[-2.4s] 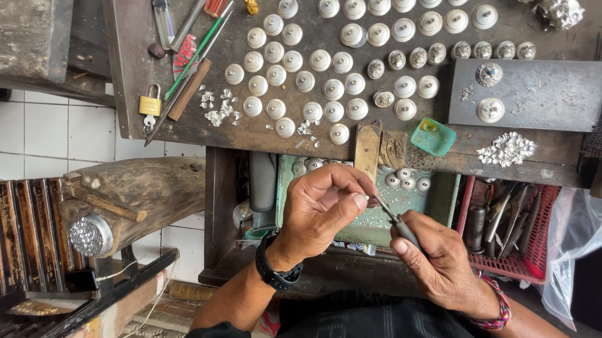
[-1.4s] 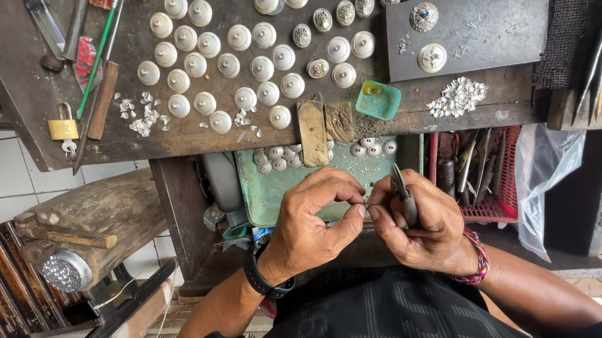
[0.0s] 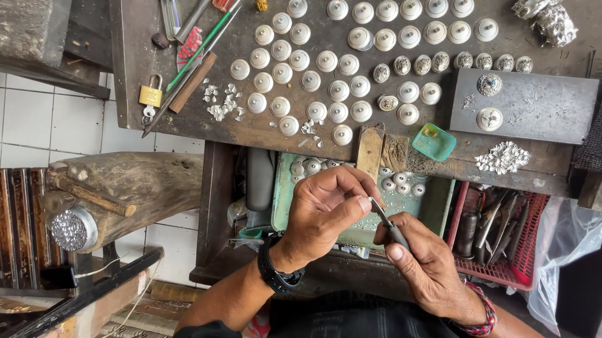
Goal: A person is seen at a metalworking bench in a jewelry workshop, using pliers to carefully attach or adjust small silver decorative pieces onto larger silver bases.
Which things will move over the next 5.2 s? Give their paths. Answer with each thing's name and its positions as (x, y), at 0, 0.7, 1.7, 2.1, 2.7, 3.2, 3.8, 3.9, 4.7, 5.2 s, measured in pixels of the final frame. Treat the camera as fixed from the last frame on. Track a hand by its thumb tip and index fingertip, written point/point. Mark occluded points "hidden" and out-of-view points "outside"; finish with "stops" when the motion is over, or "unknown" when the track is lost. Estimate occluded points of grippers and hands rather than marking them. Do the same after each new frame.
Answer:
small dark-handled cutting pliers: (393, 229) (394, 230) (458, 242) (455, 234) (426, 231) (394, 232) (394, 231) (395, 232) (466, 240) (478, 237)
tiny silver decorative piece: (371, 199) (371, 199) (415, 229) (417, 232) (398, 218) (377, 200) (376, 200) (377, 200) (421, 231) (416, 228)
left hand: (367, 200)/(361, 207) (369, 199)/(362, 208) (415, 229)/(412, 230) (413, 229)/(411, 228) (391, 217)/(390, 219) (370, 200)/(367, 204) (371, 199)/(368, 205) (371, 199)/(368, 205) (416, 229)/(410, 233) (413, 223)/(415, 213)
right hand: (393, 246)/(377, 246) (392, 246)/(385, 249) (419, 237)/(448, 248) (424, 234)/(453, 256) (419, 253)/(418, 259) (396, 251)/(382, 253) (392, 249)/(387, 250) (393, 250)/(388, 254) (423, 234)/(456, 261) (440, 231)/(465, 253)

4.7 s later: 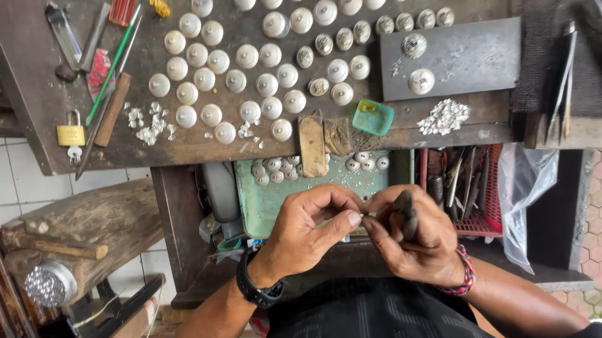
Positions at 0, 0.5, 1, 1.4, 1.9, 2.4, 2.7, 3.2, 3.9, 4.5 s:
small dark-handled cutting pliers: (407, 214) (418, 208) (401, 228) (421, 205) (426, 188) (535, 113) (508, 143) hidden hidden (477, 162)
tiny silver decorative piece: (364, 215) (360, 213) (357, 210) hidden hidden hidden hidden (221, 126) hidden hidden
left hand: (357, 215)/(356, 219) (358, 208)/(354, 199) (346, 210)/(350, 207) (321, 192)/(325, 192) (345, 196)/(344, 192) (362, 190)/(356, 191) (305, 165)/(301, 160) (220, 140)/(221, 130) (231, 152)/(237, 133) (235, 162)/(236, 162)
right hand: (367, 217)/(401, 238) (383, 211)/(408, 228) (366, 211)/(385, 245) (369, 202)/(375, 202) (394, 177)/(400, 185) (481, 109)/(490, 146) (461, 130)/(466, 150) unknown

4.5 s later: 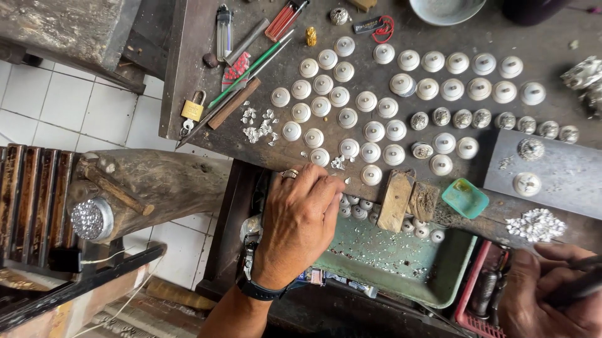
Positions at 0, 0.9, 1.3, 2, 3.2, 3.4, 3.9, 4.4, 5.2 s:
small dark-handled cutting pliers: (576, 287) (509, 289) (432, 288) (482, 283) (444, 277) (416, 281) (408, 277) (408, 278) (452, 279)
tiny silver decorative piece: hidden hidden hidden (431, 278) (412, 260) (401, 250) (397, 247) (397, 246) (411, 263)
left hand: (334, 191)/(339, 193) (407, 292)/(417, 294) (410, 291)/(413, 298) (423, 276)/(422, 272) (407, 260)/(404, 264) (397, 251)/(392, 254) (392, 248)/(385, 251) (392, 246)/(385, 252) (407, 263)/(402, 268)
right hand: (530, 249)/(540, 257) (463, 276)/(486, 306) (414, 291)/(430, 300) (447, 278)/(458, 287) (441, 302)/(431, 312) (417, 304)/(409, 313) (408, 301)/(398, 307) (406, 298)/(394, 295) (431, 287)/(431, 292)

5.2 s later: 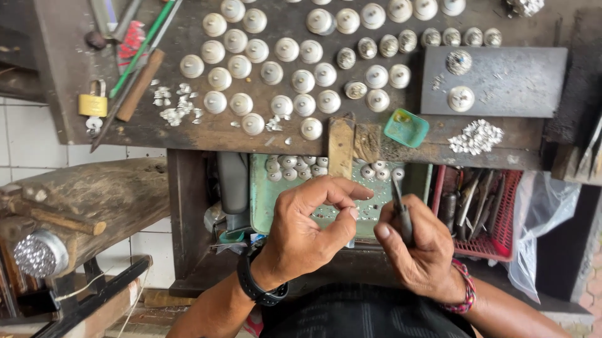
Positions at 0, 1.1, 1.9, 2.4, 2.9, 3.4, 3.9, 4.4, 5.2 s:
small dark-handled cutting pliers: (403, 213) (424, 233) (367, 225) (368, 223) (409, 228) (428, 233) (426, 214) (389, 221) (363, 225)
tiny silver decorative piece: (357, 208) (382, 221) (336, 202) (340, 200) (359, 213) (385, 226) (386, 228) (357, 212) (337, 201)
left hand: (353, 209)/(348, 216) (374, 219)/(373, 224) (333, 202)/(330, 208) (334, 200)/(328, 207) (354, 212)/(353, 217) (381, 225)/(376, 230) (377, 228)/(379, 224) (354, 216)/(349, 219) (335, 205)/(329, 211)
right hand: (383, 226)/(387, 231) (385, 231)/(415, 236) (370, 247)/(361, 249) (369, 244)/(363, 246) (378, 238)/(400, 250) (390, 232)/(417, 218) (396, 226)/(420, 245) (389, 246)/(386, 253) (367, 248)/(359, 253)

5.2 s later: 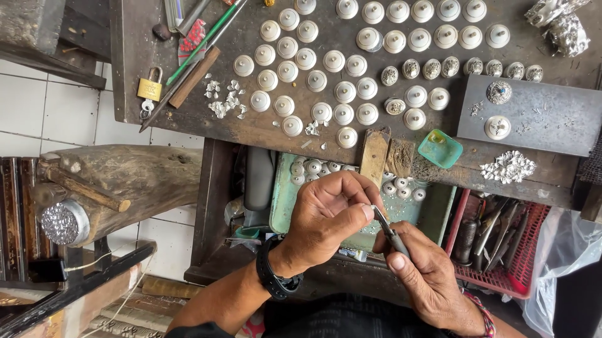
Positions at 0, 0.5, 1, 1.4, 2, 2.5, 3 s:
small dark-handled cutting pliers: (391, 235) (392, 236) (412, 236) (393, 235) (391, 236) (403, 235) (471, 251)
tiny silver decorative piece: (373, 207) (374, 207) (386, 215) (377, 206) (377, 206) (380, 208) (414, 238)
left hand: (371, 210)/(364, 215) (371, 211)/(364, 215) (382, 217)/(378, 220) (374, 209)/(370, 212) (375, 208)/(369, 213) (378, 211)/(375, 216) (409, 239)/(408, 240)
right hand: (395, 256)/(383, 262) (393, 257)/(385, 263) (413, 260)/(401, 258) (399, 259)/(390, 269) (394, 257)/(380, 256) (402, 257)/(395, 260) (422, 242)/(452, 268)

